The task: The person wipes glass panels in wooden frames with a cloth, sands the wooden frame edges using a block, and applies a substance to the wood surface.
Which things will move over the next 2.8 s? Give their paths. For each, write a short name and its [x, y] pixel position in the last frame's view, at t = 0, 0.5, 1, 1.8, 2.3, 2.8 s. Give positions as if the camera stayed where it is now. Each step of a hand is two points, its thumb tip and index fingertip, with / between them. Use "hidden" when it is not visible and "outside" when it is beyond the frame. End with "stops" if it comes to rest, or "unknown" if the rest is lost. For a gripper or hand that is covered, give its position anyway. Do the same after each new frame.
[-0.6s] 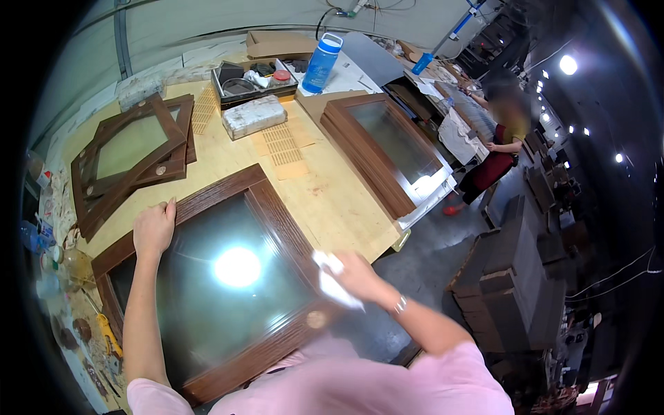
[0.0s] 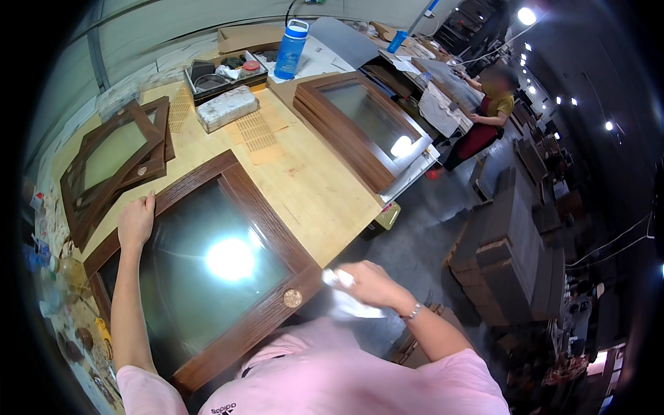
white cloth: [345, 296] [302, 262] [206, 208] [150, 195] [96, 216] [75, 295]
left hand: [151, 192]/[146, 210] [287, 293]/[285, 258] [179, 209]/[182, 192] [158, 203]/[162, 184] [100, 221]/[100, 210] [77, 315]/[73, 301]
right hand: [334, 283]/[340, 281] [300, 243]/[300, 219] [262, 300]/[261, 278] [249, 329]/[250, 308] [242, 338]/[230, 309] [251, 340]/[233, 323]

